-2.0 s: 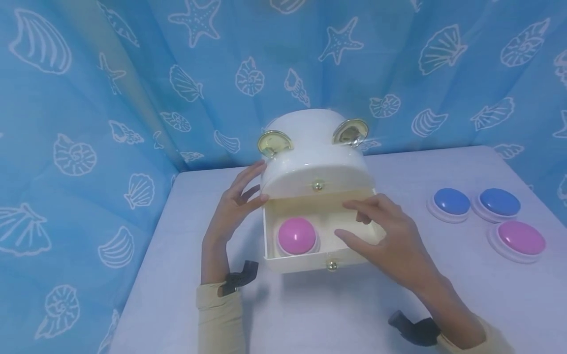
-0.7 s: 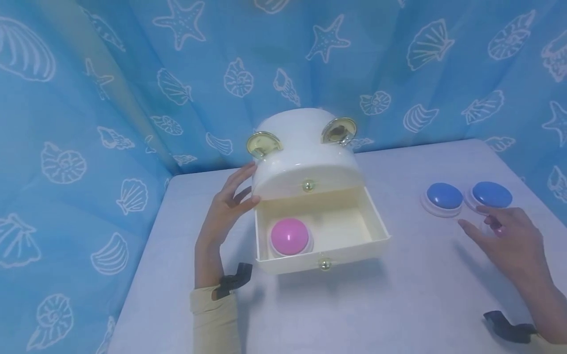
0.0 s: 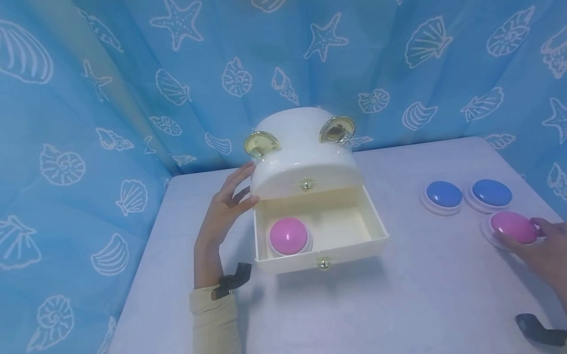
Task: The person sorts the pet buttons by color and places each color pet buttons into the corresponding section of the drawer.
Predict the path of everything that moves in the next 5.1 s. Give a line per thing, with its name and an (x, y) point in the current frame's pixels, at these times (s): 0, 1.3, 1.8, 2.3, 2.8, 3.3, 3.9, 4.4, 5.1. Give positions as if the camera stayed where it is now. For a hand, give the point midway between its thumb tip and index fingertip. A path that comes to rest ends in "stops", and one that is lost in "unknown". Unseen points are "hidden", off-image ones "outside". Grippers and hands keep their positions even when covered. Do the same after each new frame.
pink pet button: hidden (479, 221) (445, 212) (410, 213) (376, 213) (348, 211) (326, 224) stops

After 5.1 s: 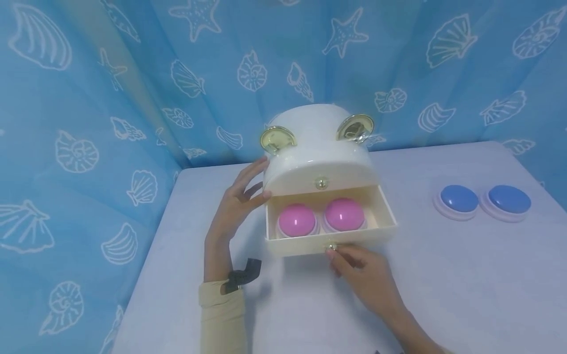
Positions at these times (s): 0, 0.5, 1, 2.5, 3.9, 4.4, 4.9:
cream rectangular drawer with gold knob: (330, 225) (325, 213) (324, 208) (322, 204) stops
cream curved drawer with gold knob: hidden hidden hidden (320, 222) (325, 238) (327, 242) (329, 241)
right hand: (331, 253) (326, 236) (324, 225) (323, 226) (328, 260) (329, 267) (356, 278)

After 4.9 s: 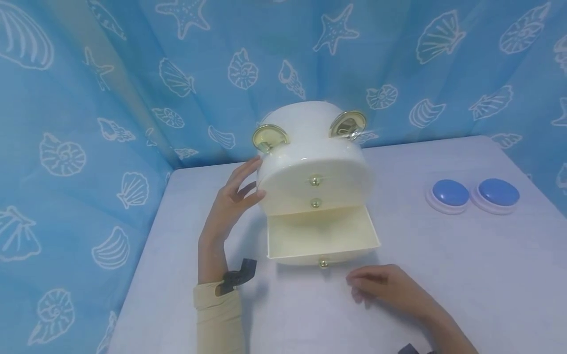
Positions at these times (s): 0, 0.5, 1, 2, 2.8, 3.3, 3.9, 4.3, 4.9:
right hand: (351, 275) (384, 243) (413, 223) (454, 197) (455, 196) (455, 196) (460, 196) (461, 198) (453, 201)

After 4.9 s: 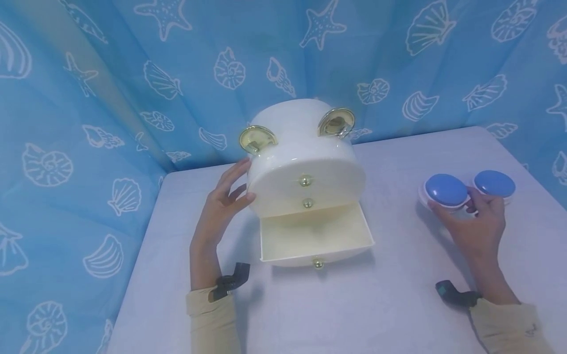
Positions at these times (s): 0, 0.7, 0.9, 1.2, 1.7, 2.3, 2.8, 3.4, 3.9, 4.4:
blue pet button: (446, 192) (440, 195) (437, 196) (433, 197) (425, 199) (404, 206) (377, 216) (354, 221) (331, 226) (312, 230)
right hand: (448, 195) (441, 200) (437, 202) (434, 203) (426, 205) (408, 210) (383, 220) (361, 225) (338, 230) (320, 232)

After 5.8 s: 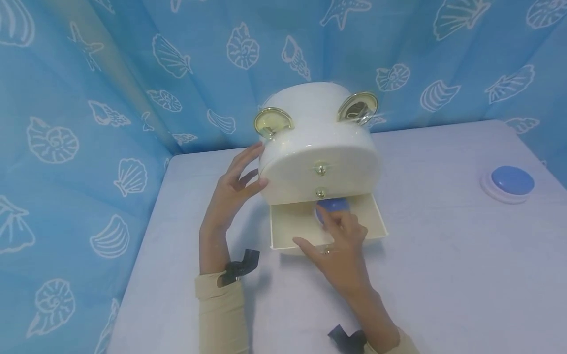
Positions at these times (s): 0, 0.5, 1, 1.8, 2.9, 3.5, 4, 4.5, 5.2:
blue pet button: (510, 183) (510, 183) (510, 183) (510, 183) (514, 184) (507, 180) (474, 185) (448, 194) (407, 208)
right hand: (309, 224) (348, 216) (401, 205) (475, 185) (516, 186) (509, 186) (475, 189) (448, 198) (409, 212)

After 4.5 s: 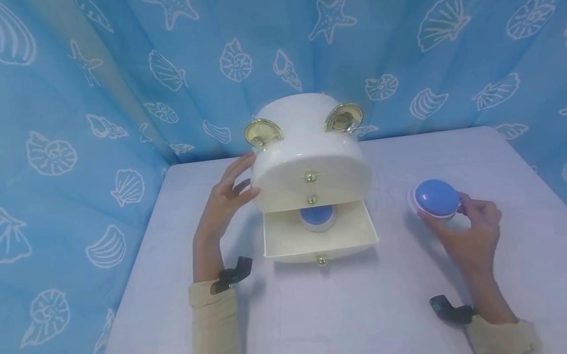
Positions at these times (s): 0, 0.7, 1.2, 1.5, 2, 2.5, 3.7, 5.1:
blue pet button: (436, 200) (395, 213) (359, 220) (319, 233) (319, 233) (315, 235) (320, 233) (337, 232)
right hand: (437, 203) (398, 217) (367, 222) (367, 220) (364, 225) (336, 232) (322, 227) (327, 265)

